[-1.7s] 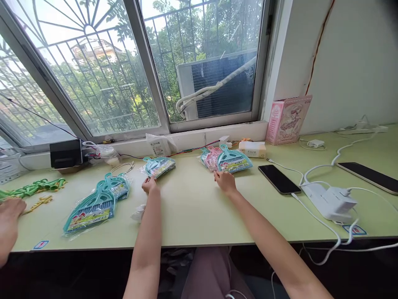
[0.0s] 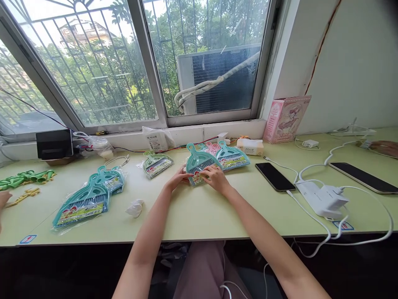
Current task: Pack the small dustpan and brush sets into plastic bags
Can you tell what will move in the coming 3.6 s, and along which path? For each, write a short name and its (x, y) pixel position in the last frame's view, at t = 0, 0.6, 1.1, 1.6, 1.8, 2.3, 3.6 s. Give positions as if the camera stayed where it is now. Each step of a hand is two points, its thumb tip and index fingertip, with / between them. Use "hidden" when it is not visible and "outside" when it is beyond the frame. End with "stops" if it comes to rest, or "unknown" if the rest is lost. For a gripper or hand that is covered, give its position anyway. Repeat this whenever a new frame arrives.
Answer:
teal dustpan: (199, 161) (200, 161) (202, 162) (189, 157) (193, 157) (196, 157) (204, 158)
teal hand brush: (200, 164) (201, 164) (203, 166) (191, 160) (195, 159) (198, 159) (207, 161)
colorful paper label card: (198, 178) (199, 177) (199, 181) (195, 167) (200, 167) (201, 169) (213, 168)
clear plastic bag: (200, 168) (200, 167) (202, 168) (191, 162) (195, 163) (197, 162) (159, 162)
left hand: (194, 175)/(193, 166) (193, 175)/(192, 165) (194, 175)/(193, 168) (183, 167)/(182, 162) (188, 168)/(186, 161) (189, 171)/(189, 162) (151, 164)/(164, 161)
right hand: (203, 177)/(200, 174) (204, 178)/(202, 175) (204, 176)/(203, 177) (200, 177)/(200, 178) (199, 175)/(200, 178) (204, 168)/(207, 169) (215, 164)/(219, 162)

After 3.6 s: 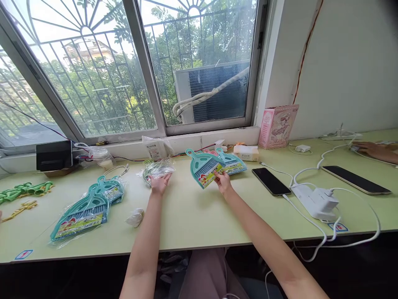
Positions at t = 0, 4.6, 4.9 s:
teal dustpan: (203, 165) (195, 181) (193, 181)
teal hand brush: (205, 168) (196, 185) (193, 187)
colorful paper label card: (211, 175) (211, 205) (211, 205)
clear plastic bag: (159, 170) (168, 170) (164, 172)
left hand: (151, 173)/(164, 169) (181, 173)/(177, 168) (185, 176)/(185, 179)
right hand: (213, 171)/(217, 169) (199, 164)/(195, 164) (198, 179)/(195, 179)

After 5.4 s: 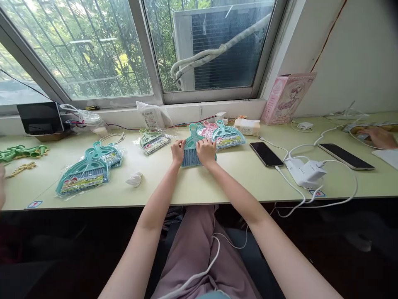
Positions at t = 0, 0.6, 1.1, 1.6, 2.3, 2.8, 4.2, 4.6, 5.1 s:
teal dustpan: (192, 144) (195, 145) (191, 146) (182, 145) (184, 149) (181, 139) (199, 143) stops
teal hand brush: (192, 150) (195, 151) (199, 150) (220, 148) (224, 149) (202, 142) (201, 148) stops
left hand: (185, 140)/(187, 143) (188, 138)/(190, 141) (182, 137)/(183, 143) (169, 139)/(170, 143) (173, 146)/(170, 149) (171, 139)/(171, 138) (197, 143)/(194, 145) stops
right hand: (199, 143)/(199, 145) (203, 139)/(202, 144) (203, 135)/(201, 146) (227, 136)/(225, 141) (230, 140)/(231, 142) (210, 130)/(209, 131) (208, 133)/(211, 140) (207, 133)/(210, 139) (203, 134)/(205, 134)

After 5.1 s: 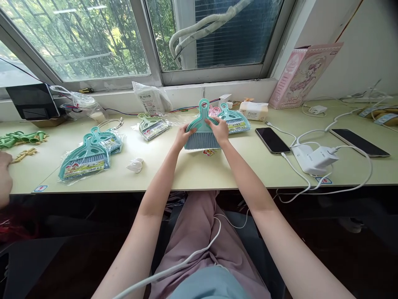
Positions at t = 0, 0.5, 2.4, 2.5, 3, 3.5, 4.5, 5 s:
teal dustpan: (202, 128) (203, 129) (182, 126) stops
teal hand brush: (203, 134) (203, 134) (186, 131) stops
colorful paper label card: (209, 152) (209, 152) (204, 151) (206, 153) (206, 151) (205, 149) (202, 150) (194, 129)
left hand: (196, 129)/(194, 130) (199, 129)/(199, 128) (181, 130)/(174, 125) stops
right hand: (204, 118)/(207, 119) (208, 116)/(211, 119) (199, 150)/(201, 140) (199, 152)/(197, 144) (204, 153)/(201, 139) (207, 151)/(200, 142) (207, 152)/(203, 148) (192, 133)/(194, 132)

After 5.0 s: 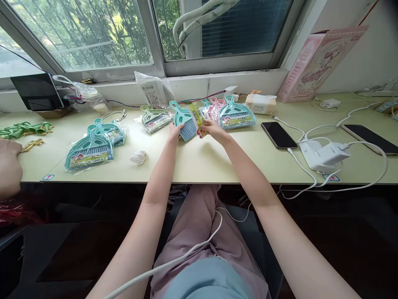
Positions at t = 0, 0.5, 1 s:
teal dustpan: (184, 120) (189, 113) (191, 113)
teal hand brush: (187, 125) (192, 120) (194, 116)
colorful paper label card: (198, 120) (207, 113) (204, 121)
left hand: (185, 124)/(179, 119) (190, 119)/(183, 116) (191, 117)/(185, 115)
right hand: (196, 126)/(197, 125) (208, 119)/(206, 121) (204, 125)/(205, 128)

